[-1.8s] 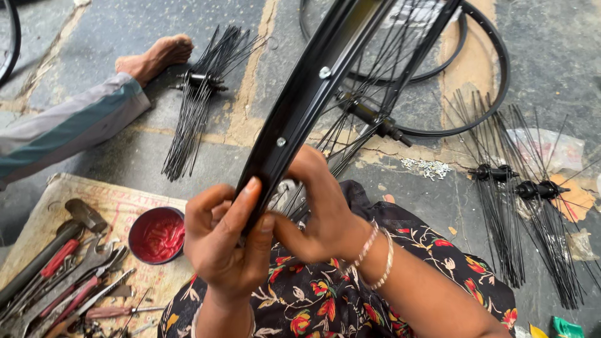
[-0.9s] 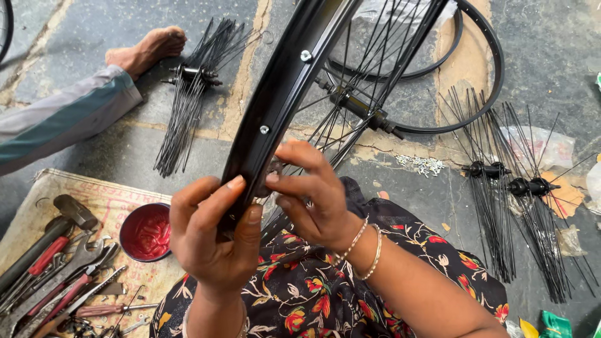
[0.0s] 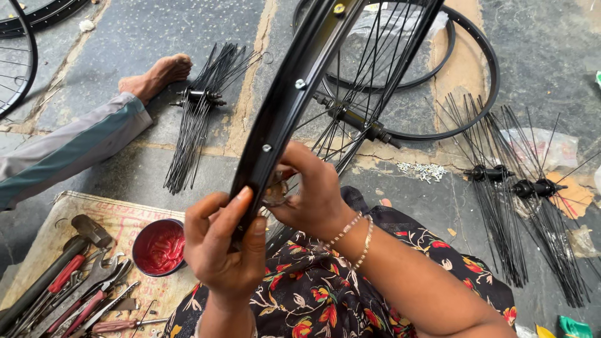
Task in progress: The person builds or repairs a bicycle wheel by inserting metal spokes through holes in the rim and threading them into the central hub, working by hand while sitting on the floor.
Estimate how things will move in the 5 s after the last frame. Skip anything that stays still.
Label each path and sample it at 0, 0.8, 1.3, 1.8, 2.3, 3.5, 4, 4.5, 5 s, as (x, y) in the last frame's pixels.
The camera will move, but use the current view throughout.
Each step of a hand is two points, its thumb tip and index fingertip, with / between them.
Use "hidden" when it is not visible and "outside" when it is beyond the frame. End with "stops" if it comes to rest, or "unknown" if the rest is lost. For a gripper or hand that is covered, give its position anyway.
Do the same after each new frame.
black spoked bicycle wheel: (333, 108) (331, 109) (333, 109) (329, 111) (327, 112) (321, 109) (307, 120) (327, 119) (332, 112)
round metal spoke key: (274, 191) (273, 183) (280, 176) (358, 153) (355, 173) hidden (394, 198) stops
left hand: (261, 215)/(241, 192) (261, 213)/(242, 190) (262, 213)/(242, 191) (255, 221)/(237, 183) (261, 205)/(239, 181) (241, 205)/(218, 177) (234, 210)/(227, 175) (250, 230)/(248, 196) (261, 227)/(267, 204)
right hand: (257, 188)/(272, 161) (276, 185)/(264, 169) (288, 166)/(274, 151) (374, 146)/(378, 128) (370, 168)/(352, 157) (385, 197)/(402, 184) (289, 191)/(290, 169) (311, 171)/(314, 166) (315, 161)/(317, 157)

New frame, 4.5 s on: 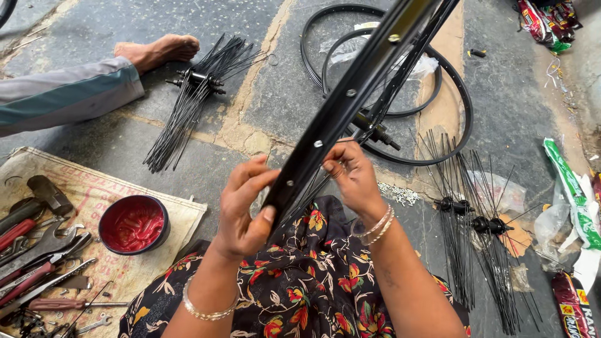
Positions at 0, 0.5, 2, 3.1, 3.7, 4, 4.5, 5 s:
black spoked bicycle wheel: (355, 117) (357, 113) (343, 124) (339, 146) (335, 155) (338, 150) (347, 132) (340, 145)
left hand: (273, 206)/(278, 173) (277, 207)/(286, 186) (226, 208)/(232, 190) (311, 225)/(322, 197) (307, 227)/(320, 220) (314, 223)/(311, 226) (314, 224)/(323, 191) (313, 228)/(328, 200)
right hand: (321, 165)/(324, 162) (326, 157)/(327, 153) (398, 175)/(401, 176) (323, 248)/(292, 237) (304, 254)/(278, 231) (291, 256)/(285, 243) (310, 222)/(284, 185) (316, 229)/(285, 210)

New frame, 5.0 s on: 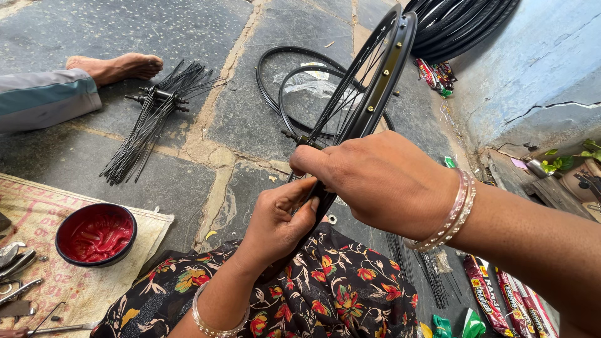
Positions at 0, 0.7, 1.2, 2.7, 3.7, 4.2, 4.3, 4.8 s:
black spoked bicycle wheel: (343, 131) (342, 140) (338, 137) (331, 126) (331, 126) (338, 130) stops
left hand: (313, 203)/(323, 181) (313, 209)/(308, 213) (305, 212)/(303, 196) (279, 188)/(279, 176) (279, 185)/(287, 173) (291, 187)/(284, 175) (290, 191)/(287, 177) (286, 192)/(293, 182)
right hand: (337, 181)/(316, 168) (305, 209)/(303, 200) (294, 205)/(294, 186) (282, 185)/(291, 177) (301, 186)/(303, 158) (287, 187)/(301, 182) (286, 182)/(302, 181) (288, 193)/(287, 172)

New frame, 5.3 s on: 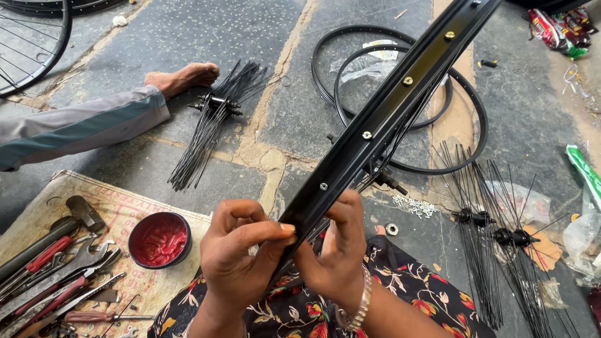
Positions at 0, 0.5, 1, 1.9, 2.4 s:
black spoked bicycle wheel: (357, 155) (356, 153) (362, 145) (347, 167) hidden
left hand: (293, 234)/(285, 224) (282, 228)/(285, 218) (281, 225)/(282, 215) (247, 214)/(245, 208) (169, 218)/(156, 199)
right hand: (299, 225)/(313, 212) (295, 227)/(298, 218) (302, 219)/(295, 199) (377, 117)/(398, 52) unknown

